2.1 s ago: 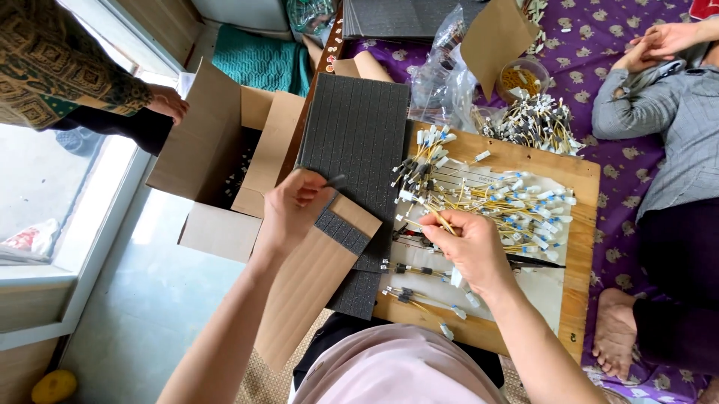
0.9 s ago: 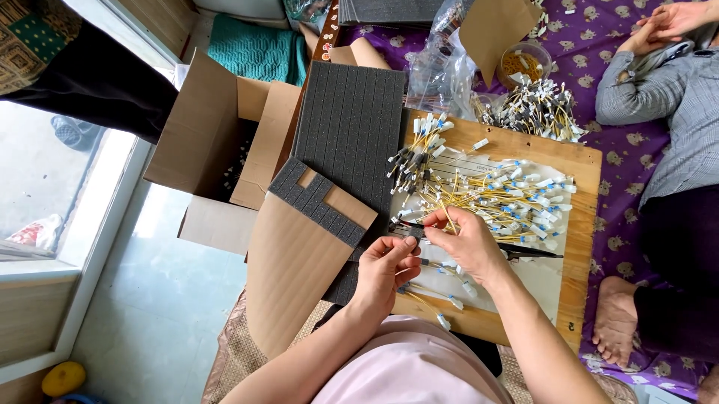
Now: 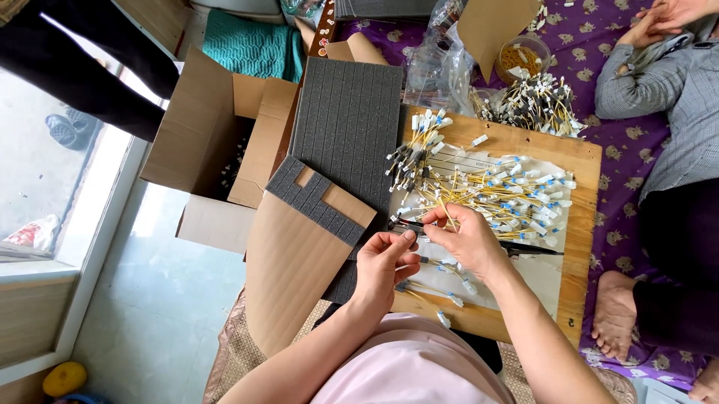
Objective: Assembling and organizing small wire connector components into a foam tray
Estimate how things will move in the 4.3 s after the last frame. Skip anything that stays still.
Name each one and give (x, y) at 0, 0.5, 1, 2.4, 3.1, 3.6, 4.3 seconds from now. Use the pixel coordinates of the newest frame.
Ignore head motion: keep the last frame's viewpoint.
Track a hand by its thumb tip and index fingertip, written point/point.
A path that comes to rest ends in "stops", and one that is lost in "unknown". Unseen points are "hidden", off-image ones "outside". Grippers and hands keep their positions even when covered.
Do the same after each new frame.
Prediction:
yellow wire with white connectors: (446, 215) (439, 221) (442, 232) hidden hidden hidden hidden
yellow wire with white connectors: hidden hidden hidden (431, 216) (408, 300) (419, 224) (426, 222)
small gray foam piece: hidden hidden hidden hidden hidden (313, 192) (383, 233)
left hand: (414, 230)/(404, 242) (402, 235)/(417, 253) (419, 249)/(415, 214) (381, 240)/(386, 232) (313, 204)/(322, 184) (316, 207)/(310, 186) (375, 237)/(373, 229)
right hand: (424, 230)/(424, 218) (434, 221)/(432, 218) (432, 240)/(430, 237) (446, 226)/(432, 211) (403, 313)/(387, 290) (421, 236)/(411, 226) (428, 237)/(423, 215)

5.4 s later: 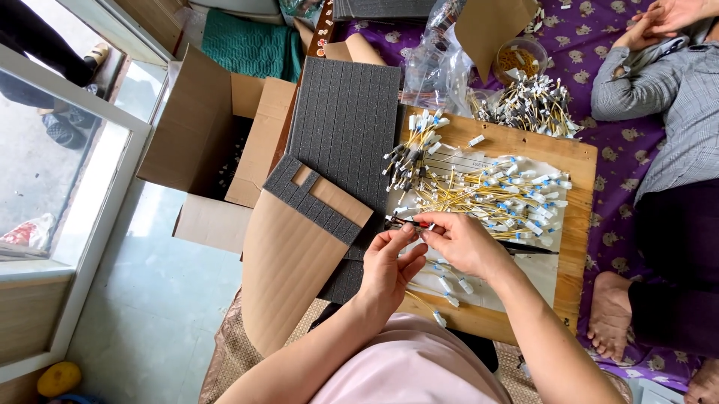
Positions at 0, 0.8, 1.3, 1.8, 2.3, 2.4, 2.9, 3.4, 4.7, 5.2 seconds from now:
yellow wire with white connectors: (420, 226) (427, 234) (432, 242) (426, 261) hidden hidden hidden hidden hidden hidden
yellow wire with white connectors: hidden hidden hidden hidden (446, 177) (454, 174) (432, 208) (414, 223) (421, 230) (420, 236)
small gray foam piece: hidden hidden hidden hidden hidden hidden (302, 183) (399, 235) (407, 230) (406, 233)
left hand: (411, 225)/(404, 235) (414, 250)/(425, 227) (394, 219)/(412, 204) (413, 266)/(414, 253) (299, 194)/(315, 170) (301, 196)/(317, 172) (307, 199)/(301, 177) (392, 243)/(386, 244) (370, 203)/(412, 220) (384, 218)/(398, 212)
right hand: (424, 235)/(411, 221) (430, 240)/(427, 242) (429, 245)/(424, 249) (444, 224)/(439, 234) (448, 182)/(448, 188) (456, 178)/(454, 183) (426, 211)/(422, 213) (420, 232)/(419, 226) (423, 237)/(421, 239) (422, 241)/(413, 240)

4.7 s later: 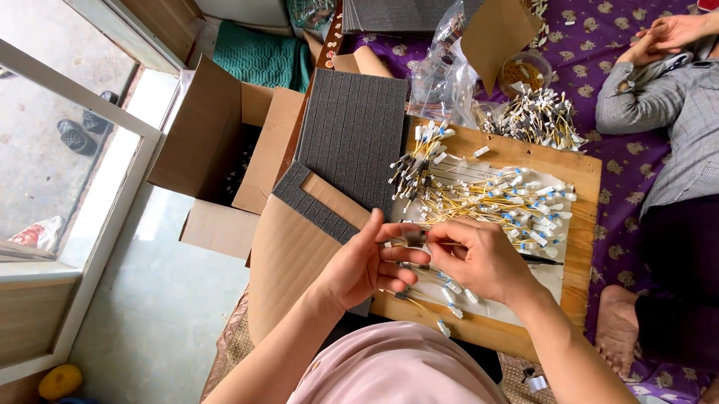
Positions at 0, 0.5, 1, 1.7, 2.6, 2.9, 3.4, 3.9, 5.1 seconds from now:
yellow wire with white connectors: (427, 239) (425, 245) (424, 256) hidden hidden hidden hidden hidden hidden
yellow wire with white connectors: hidden hidden hidden (445, 162) (417, 217) (413, 227) (421, 233) (424, 233) (431, 248)
small gray foam piece: hidden hidden hidden hidden (299, 182) (329, 186) (412, 240) stops
left hand: (378, 211)/(418, 229) (391, 226)/(405, 221) (420, 269)/(421, 234) (287, 177)/(307, 160) (306, 191)/(294, 177) (326, 198)/(315, 193) (407, 251)/(403, 249) (415, 232)/(406, 241) (391, 233)/(406, 213)
right hand: (428, 246)/(427, 247) (428, 249)/(419, 248) (423, 263)/(422, 272) (449, 175)/(449, 177) (422, 222)/(414, 221) (418, 235)/(414, 233) (425, 241)/(417, 234) (428, 245)/(417, 237) (427, 258)/(426, 261)

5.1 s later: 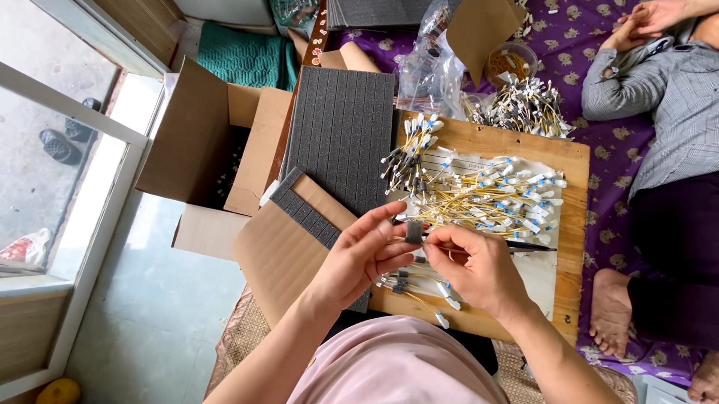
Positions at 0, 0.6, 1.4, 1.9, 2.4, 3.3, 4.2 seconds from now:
brown backing sheet with foam strips: (292, 247) (292, 247) (303, 256) (304, 253) (301, 259) (297, 247) (297, 247)
yellow wire with white connectors: (429, 239) (427, 265) hidden hidden hidden hidden hidden
yellow wire with white connectors: hidden hidden (457, 197) (491, 156) (407, 218) (415, 227) (417, 226)
small gray foam piece: hidden hidden hidden (283, 186) (309, 186) (408, 239) (412, 231)
left hand: (389, 227)/(403, 206) (423, 277)/(425, 237) (287, 196)/(304, 169) (289, 195)/(275, 184) (312, 196)/(300, 192) (406, 247)/(400, 252) (415, 222)/(403, 236)
right hand: (426, 249)/(425, 252) (424, 268)/(424, 274) (465, 203)/(464, 200) (542, 153)/(541, 148) (417, 226)/(401, 216) (422, 233)/(414, 227) (425, 234)/(414, 226)

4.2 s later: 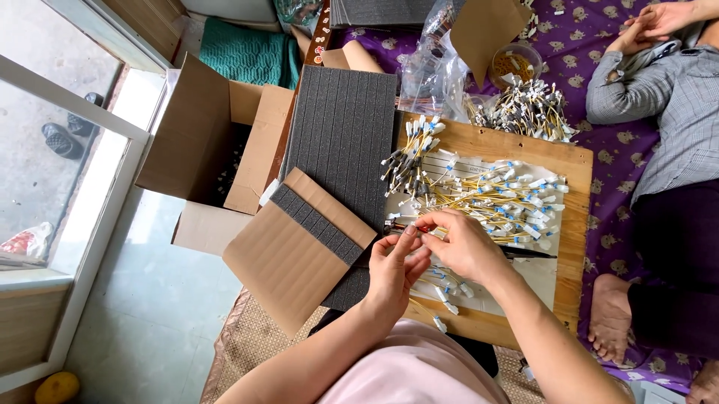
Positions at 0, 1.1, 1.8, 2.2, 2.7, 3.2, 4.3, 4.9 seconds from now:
bunch of foam-wrapped wires: (411, 155) (411, 155) (411, 155) (411, 155) (411, 155) (411, 153) (447, 262) (444, 278)
yellow wire with white connectors: (416, 228) (420, 254) (421, 267) hidden hidden hidden hidden hidden
small gray foam piece: (411, 232) (407, 251) hidden hidden hidden hidden hidden hidden
left hand: (414, 224)/(402, 237) (397, 252)/(398, 221) (417, 277)/(416, 257) (371, 242)/(377, 237) (289, 208)/(296, 177) (291, 210)/(298, 180) (291, 207)/(302, 180) (292, 210)/(296, 182)
right hand: (424, 236)/(413, 228) (421, 261)/(418, 262) (422, 276)/(426, 280) (453, 186)/(442, 186) (436, 195)/(433, 191) (444, 163)/(436, 174) (445, 279)/(442, 263) (456, 198)/(450, 201)

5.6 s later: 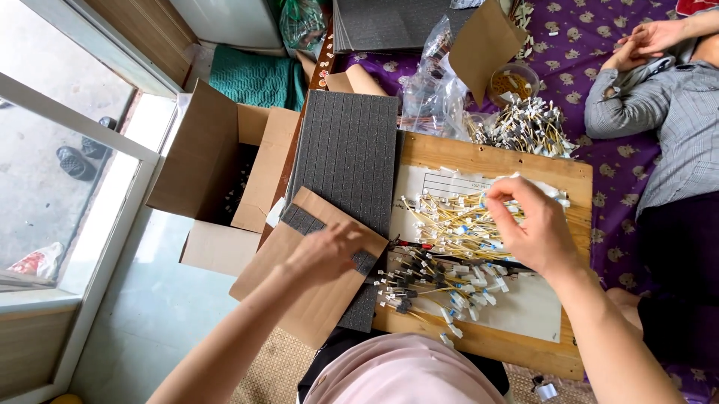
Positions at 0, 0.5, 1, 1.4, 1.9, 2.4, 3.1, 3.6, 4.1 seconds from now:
yellow wire with white connectors: (494, 198) (419, 245) (415, 245) (420, 246) (422, 246) (432, 239) (432, 263) (435, 274) (436, 277)
small gray foam piece: hidden (365, 255) (383, 258) (413, 257) (416, 253) (421, 243) (421, 256) (427, 273) hidden
left hand: (357, 265)/(368, 243) (373, 294)/(355, 286) (378, 263)/(362, 243) (410, 268)/(404, 268) (414, 249)/(407, 259) (398, 249)/(427, 266) (401, 243)/(414, 238) (429, 288)/(423, 233) (417, 283)/(428, 275)
right hand: (488, 202)/(486, 197) (425, 245)/(418, 241) (424, 255)/(418, 244) (427, 255)/(418, 246) (430, 256)/(421, 245) (435, 237)/(429, 240) (441, 268)/(430, 271) (438, 273)/(434, 281) (482, 215)/(471, 214)

